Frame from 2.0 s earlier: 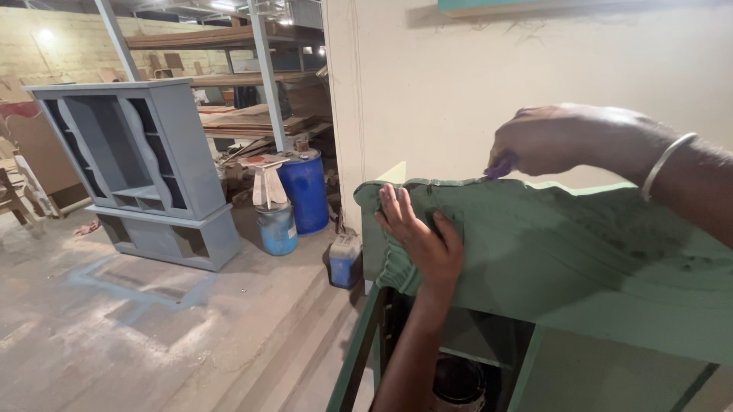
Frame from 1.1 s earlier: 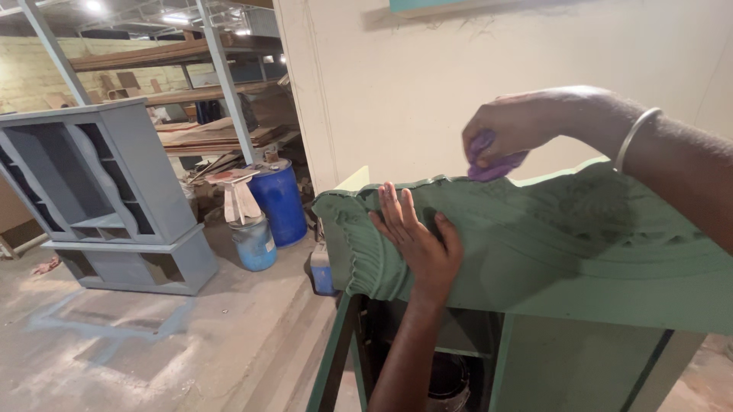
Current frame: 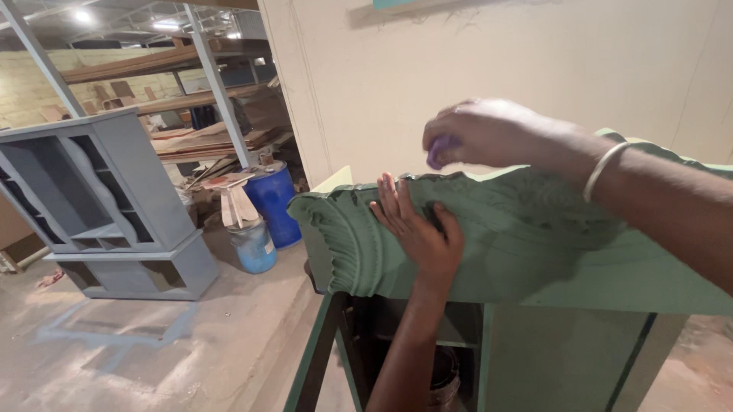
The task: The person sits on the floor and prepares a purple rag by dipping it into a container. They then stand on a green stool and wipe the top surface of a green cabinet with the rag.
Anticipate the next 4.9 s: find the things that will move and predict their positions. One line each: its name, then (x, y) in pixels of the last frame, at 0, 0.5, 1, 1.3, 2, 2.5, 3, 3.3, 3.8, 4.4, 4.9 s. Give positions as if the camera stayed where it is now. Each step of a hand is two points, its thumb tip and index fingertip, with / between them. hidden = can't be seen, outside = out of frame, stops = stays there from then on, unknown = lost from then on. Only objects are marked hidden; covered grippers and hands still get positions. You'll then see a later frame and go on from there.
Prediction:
purple rag: (442, 150) (471, 167) (435, 179) (486, 160) (488, 381) (446, 372) (420, 367) (444, 385) (502, 366) (517, 147) (534, 176)
left hand: (434, 203)/(400, 181) (428, 217)/(392, 191) (437, 213)/(402, 191) (441, 216)/(410, 188) (401, 366)/(384, 346) outside (417, 409)/(401, 388) (417, 402)/(402, 385) (408, 351)/(409, 337) (490, 275)/(498, 251) (519, 281)/(530, 259)
right hand: (438, 165)/(433, 153) (466, 180)/(469, 171) (431, 185)/(430, 177) (487, 163)/(493, 165) (495, 398)/(473, 359) (404, 365)/(408, 373) (429, 365)/(423, 354) (452, 381)/(443, 378) (513, 362)/(497, 340) (460, 180)/(448, 176) (557, 170)/(529, 170)

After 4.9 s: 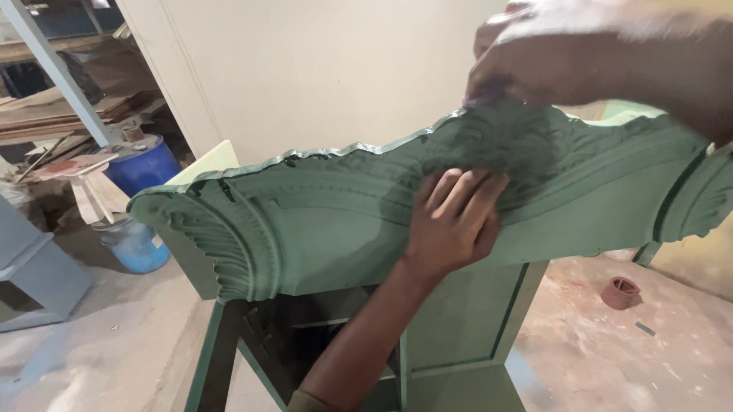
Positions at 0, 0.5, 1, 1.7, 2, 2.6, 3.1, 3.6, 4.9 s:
purple rag: (487, 94) (542, 45) (572, 78) (571, 60) (585, 90) (597, 94) (592, 95) (624, 104) (717, 92)
left hand: (486, 205)/(499, 179) (516, 191)/(533, 166) (536, 175)/(556, 150) (525, 168)/(533, 148) (516, 176)/(528, 153) (516, 191)/(530, 169) (548, 177)/(565, 157) (591, 175)/(611, 151) (632, 191)/(657, 167)
right hand: (511, 84)/(481, 88) (546, 65)/(508, 72) (568, 77)/(553, 67) (575, 63)/(556, 50) (569, 90)/(553, 82) (592, 103)/(575, 90) (625, 96)/(589, 96) (650, 107)/(610, 109) (725, 93)/(678, 92)

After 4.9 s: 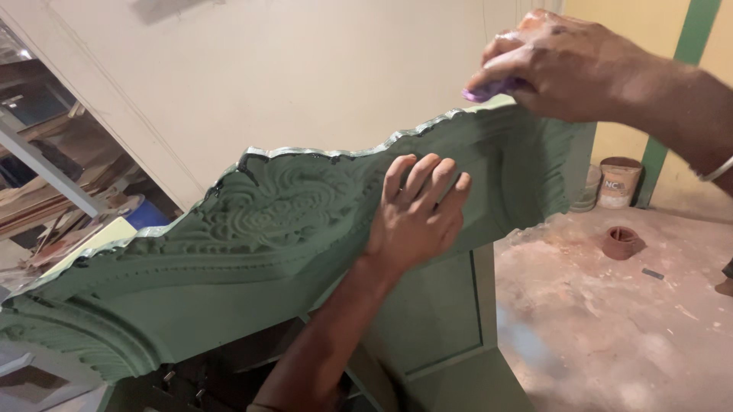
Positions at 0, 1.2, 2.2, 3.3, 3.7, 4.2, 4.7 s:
purple rag: (493, 88) (519, 62) (548, 91) (586, 112) (586, 169) (362, 398) (337, 385)
left hand: (453, 203)/(461, 178) (446, 203)/(454, 184) (494, 190)/(507, 167) (513, 208)/(525, 180) (445, 280)/(451, 262) outside/(311, 407) (325, 409)/(306, 398)
right hand: (499, 88)/(461, 95) (504, 83)/(499, 69) (564, 100)/(524, 86) (585, 101)/(582, 82) (587, 167)/(593, 146) (363, 402)/(359, 383) (316, 348)/(322, 346)

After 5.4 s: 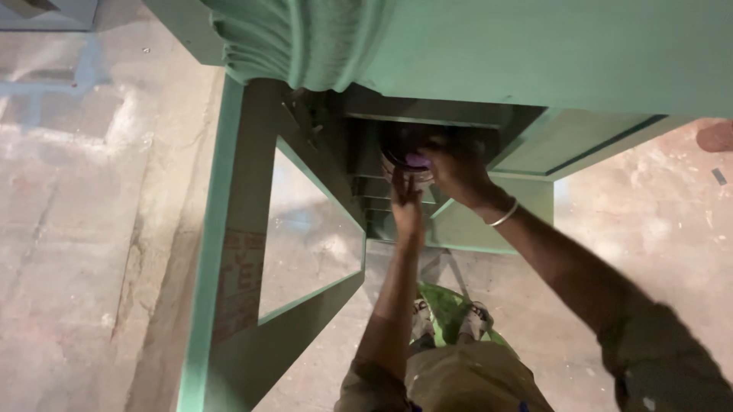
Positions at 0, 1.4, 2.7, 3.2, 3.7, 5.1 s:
purple rag: (417, 157) outside outside hidden outside outside
left hand: (414, 188)/(398, 166) outside outside outside outside outside
right hand: (430, 162)/(422, 152) outside outside unknown

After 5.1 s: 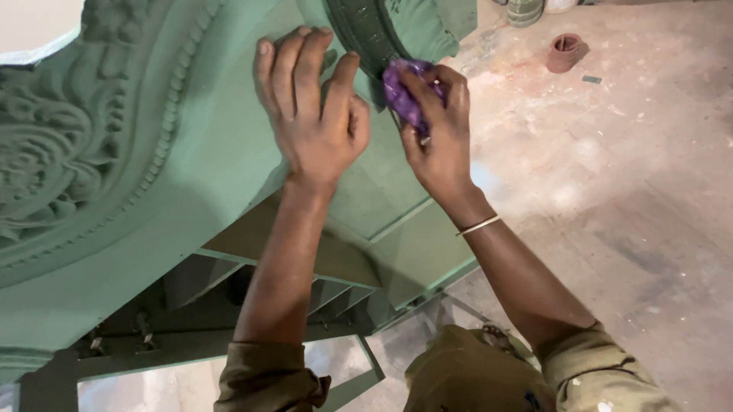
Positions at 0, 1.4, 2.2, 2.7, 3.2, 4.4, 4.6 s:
purple rag: (410, 95) (446, 83) (454, 79) (452, 76) (452, 89) (474, 96) (488, 78)
left hand: (338, 89)/(349, 56) (363, 73)/(380, 36) (392, 81)/(410, 45) (391, 81)/(408, 46) (394, 83)/(409, 49) (389, 88)/(408, 54) (391, 89)/(409, 54)
right hand: (418, 129)/(417, 80) (440, 94)/(448, 61) (450, 95)/(463, 57) (445, 94)/(448, 62) (446, 80)/(457, 77) (469, 74)/(462, 70) (481, 57)/(488, 45)

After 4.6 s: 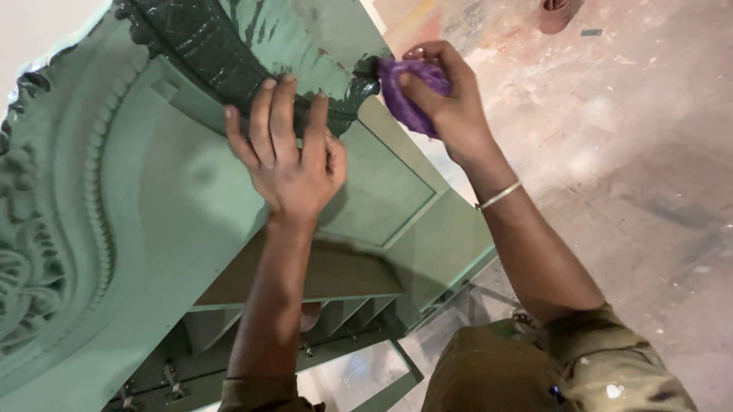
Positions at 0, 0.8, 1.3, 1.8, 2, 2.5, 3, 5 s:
purple rag: (413, 95) (369, 86) (363, 74) (323, 53) (374, 37) (334, 51) (321, 28) (367, 0)
right hand: (399, 77)/(405, 63) (368, 94)/(352, 69) (365, 97)/(345, 67) (341, 91)/(326, 63) (347, 47)/(357, 21) (329, 57)/(325, 33) (303, 36)/(296, 6) (350, 39)/outside

